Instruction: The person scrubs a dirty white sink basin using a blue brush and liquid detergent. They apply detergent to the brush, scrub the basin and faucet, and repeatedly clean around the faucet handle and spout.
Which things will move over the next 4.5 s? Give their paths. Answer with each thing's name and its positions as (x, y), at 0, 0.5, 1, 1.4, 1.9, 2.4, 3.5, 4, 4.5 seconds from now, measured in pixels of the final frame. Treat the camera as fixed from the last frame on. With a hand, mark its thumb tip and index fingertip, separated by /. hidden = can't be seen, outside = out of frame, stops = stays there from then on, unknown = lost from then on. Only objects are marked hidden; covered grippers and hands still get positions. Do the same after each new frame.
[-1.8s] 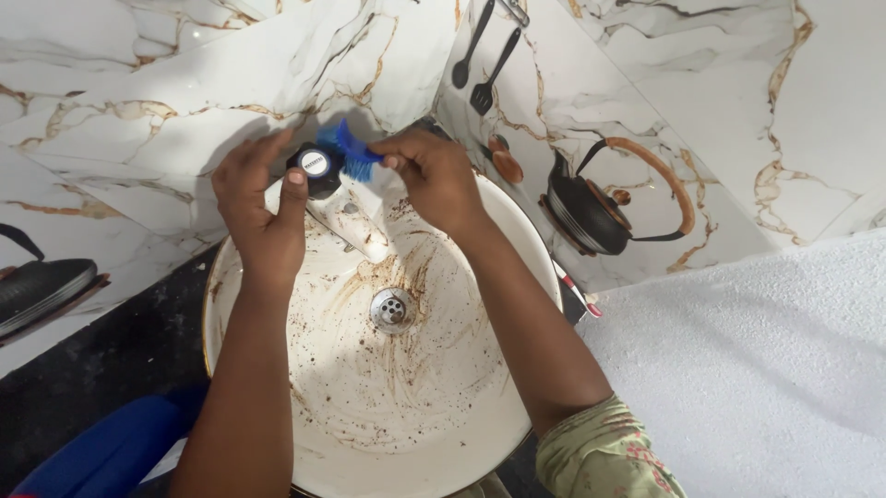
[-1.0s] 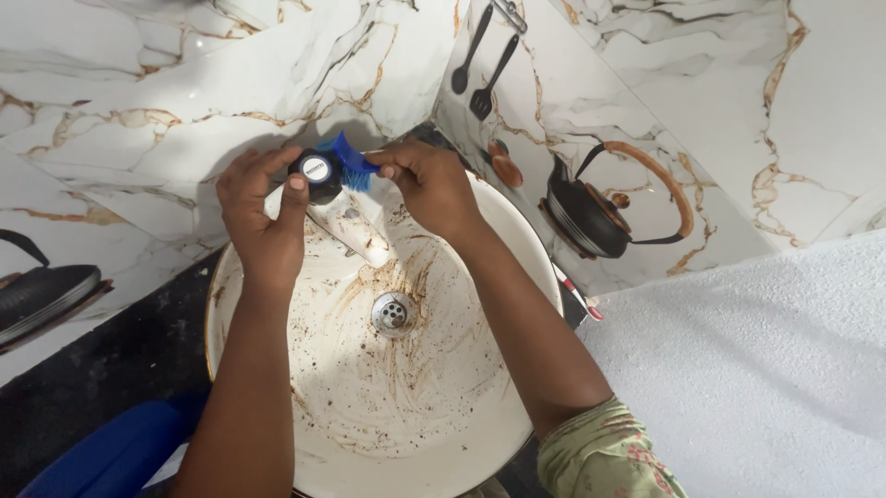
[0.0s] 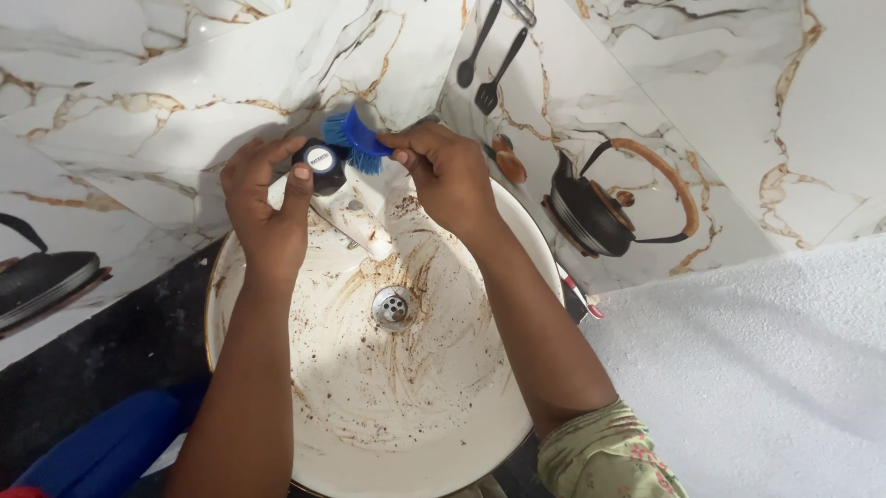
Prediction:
blue scrub brush: (368, 141) (365, 156) (373, 147) (373, 149) (376, 162) (404, 139) (403, 161) (394, 174) (400, 168)
left hand: (315, 167)/(301, 145) (316, 167)/(301, 147) (313, 170)/(301, 152) (309, 169)/(299, 150) (304, 165)/(298, 148) (294, 161)/(293, 148) (317, 165)/(302, 152) stops
right hand: (393, 155)/(381, 137) (387, 158)/(377, 144) (397, 157)/(385, 139) (396, 156)/(385, 142) (396, 163)/(385, 149) (417, 149)/(409, 124) (415, 168)/(402, 143) (407, 173)/(398, 158) (415, 168)/(407, 157)

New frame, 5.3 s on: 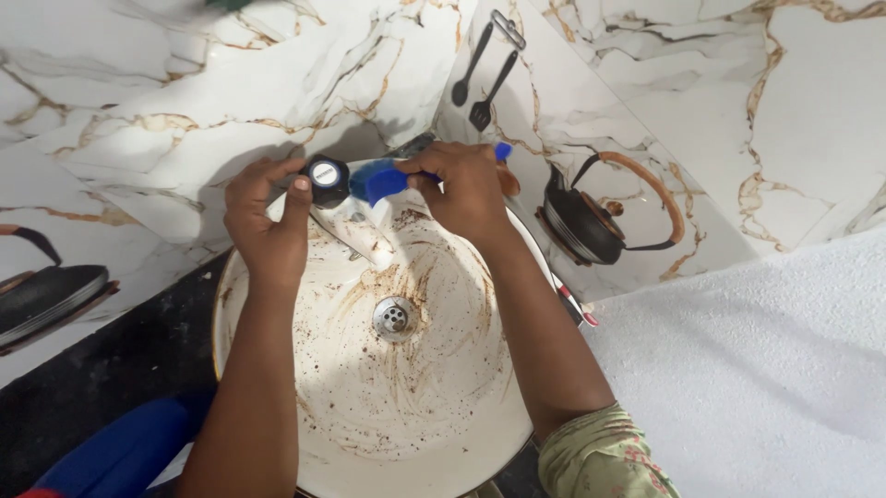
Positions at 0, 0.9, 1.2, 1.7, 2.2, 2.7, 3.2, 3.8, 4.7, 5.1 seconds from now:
blue scrub brush: (393, 177) (332, 222) (336, 214) (322, 227) (322, 225) (430, 166) (366, 214) (298, 227) stops
left hand: (312, 177)/(299, 165) (279, 173)/(281, 166) (277, 171)/(279, 165) (275, 173)/(279, 165) (276, 174)/(280, 167) (270, 176)/(272, 174) (374, 259)/(341, 199) (296, 272)/(285, 215) (298, 283)/(286, 218) (292, 281)/(283, 219)
right hand: (410, 180)/(402, 168) (362, 219)/(337, 214) (373, 206)/(345, 202) (353, 220)/(330, 213) (348, 223)/(330, 215) (433, 182)/(451, 164) (400, 222)/(409, 216) (437, 167)/(445, 147) (440, 172)/(447, 149) (500, 156)/(503, 142)

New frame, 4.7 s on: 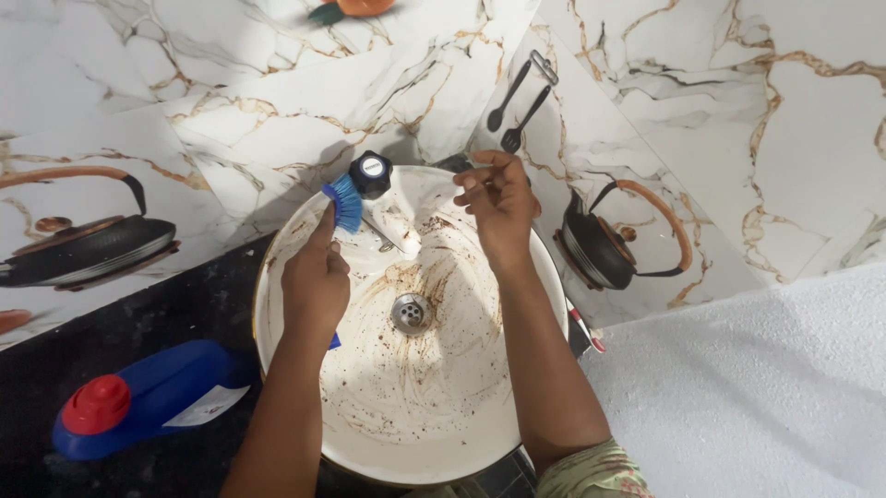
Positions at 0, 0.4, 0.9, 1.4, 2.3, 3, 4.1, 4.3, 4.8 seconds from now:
blue scrub brush: (338, 210) (335, 208) (333, 204) (337, 208) (322, 155) (330, 170) (334, 158) (334, 173) (338, 161)
left hand: (330, 262)/(329, 203) (325, 261)/(326, 203) (325, 251)/(325, 204) (331, 251)/(328, 204) (289, 188)/(304, 145) (297, 182)/(316, 156) (305, 181)/(322, 155) (304, 195)/(322, 163) (304, 185)/(324, 160)
right hand: (471, 178)/(481, 158) (528, 171)/(532, 159) (520, 171)/(519, 162) (504, 176)/(503, 168) (493, 183)/(495, 171) (483, 185)/(489, 168) (476, 187)/(480, 170) stops

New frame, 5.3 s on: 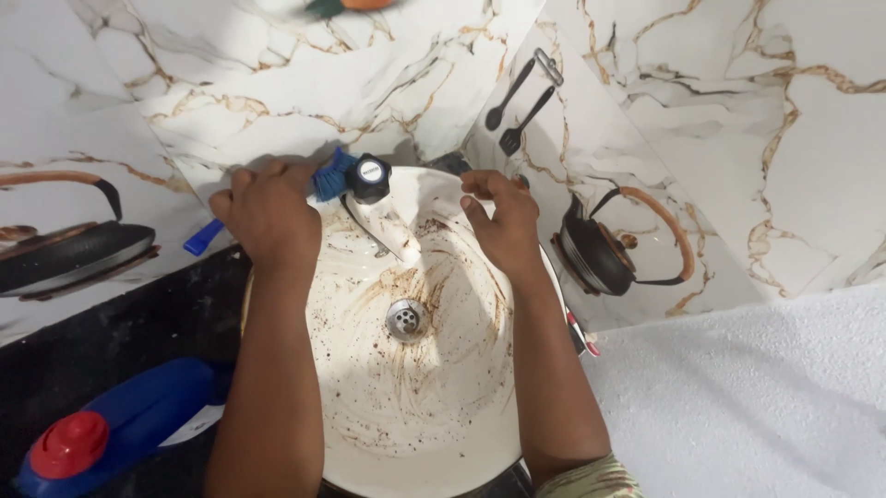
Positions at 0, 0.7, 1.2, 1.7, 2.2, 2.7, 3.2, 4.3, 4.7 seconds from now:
blue scrub brush: (325, 176) (322, 173) (321, 163) stops
left hand: (287, 197)/(309, 173) (282, 196)/(306, 163) (289, 188)/(310, 160) (287, 185)/(309, 155) (282, 196)/(305, 157) (288, 193)/(309, 162) (292, 198)/(310, 153) (291, 196)/(309, 159) (289, 202)/(308, 161)
right hand: (464, 199)/(470, 178) (461, 198)/(466, 178) (460, 198)/(466, 178) (459, 199)/(463, 177) (452, 203)/(456, 185) (448, 205)/(450, 187) (460, 204)/(453, 177) (455, 207)/(451, 188) (455, 210)/(448, 190)

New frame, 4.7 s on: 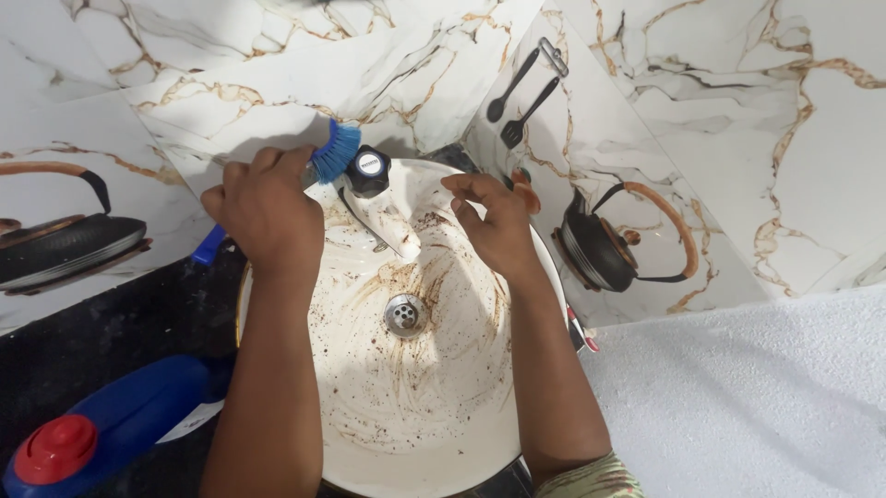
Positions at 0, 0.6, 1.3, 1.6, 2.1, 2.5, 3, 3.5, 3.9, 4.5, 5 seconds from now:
blue scrub brush: (321, 154) (329, 160) (319, 138) (357, 153) (454, 190) (422, 142) (408, 146) (409, 158) (415, 167) (441, 177) (365, 215)
left hand: (288, 196)/(307, 154) (294, 189)/(315, 154) (287, 184)/(308, 139) (333, 172)/(338, 158) (390, 178)/(389, 158) (356, 168)/(349, 137) (356, 168)/(350, 138) (354, 163)/(346, 141) (351, 162)/(340, 140) (348, 165)/(328, 134) (348, 160)/(329, 137)
right hand: (455, 205)/(449, 186) (450, 208)/(446, 189) (453, 205)/(447, 189) (445, 206)/(438, 192) (456, 215)/(445, 206) (460, 161)/(442, 139) (450, 168)/(430, 148) (448, 186)/(428, 162) (441, 191)/(428, 175) (455, 199)/(455, 177) (417, 217)/(387, 208)

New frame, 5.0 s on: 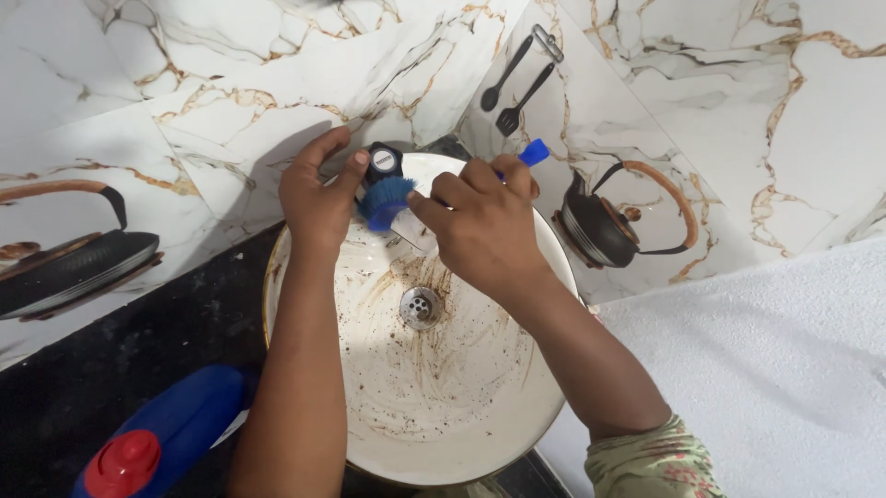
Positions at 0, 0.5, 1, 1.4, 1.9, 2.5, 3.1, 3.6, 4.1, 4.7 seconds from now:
blue scrub brush: (396, 208) (415, 197) (423, 191) (423, 192) (403, 204) (422, 196) (399, 212) (414, 199) (409, 203) (425, 193)
right hand: (447, 205)/(417, 199) (460, 192)/(439, 193) (453, 190)/(438, 184) (453, 193)/(436, 190) (446, 212)/(421, 204) (457, 198)/(438, 194) (445, 215)/(422, 208) (438, 202)/(427, 198) (454, 205)/(432, 203) (466, 197)/(448, 192)

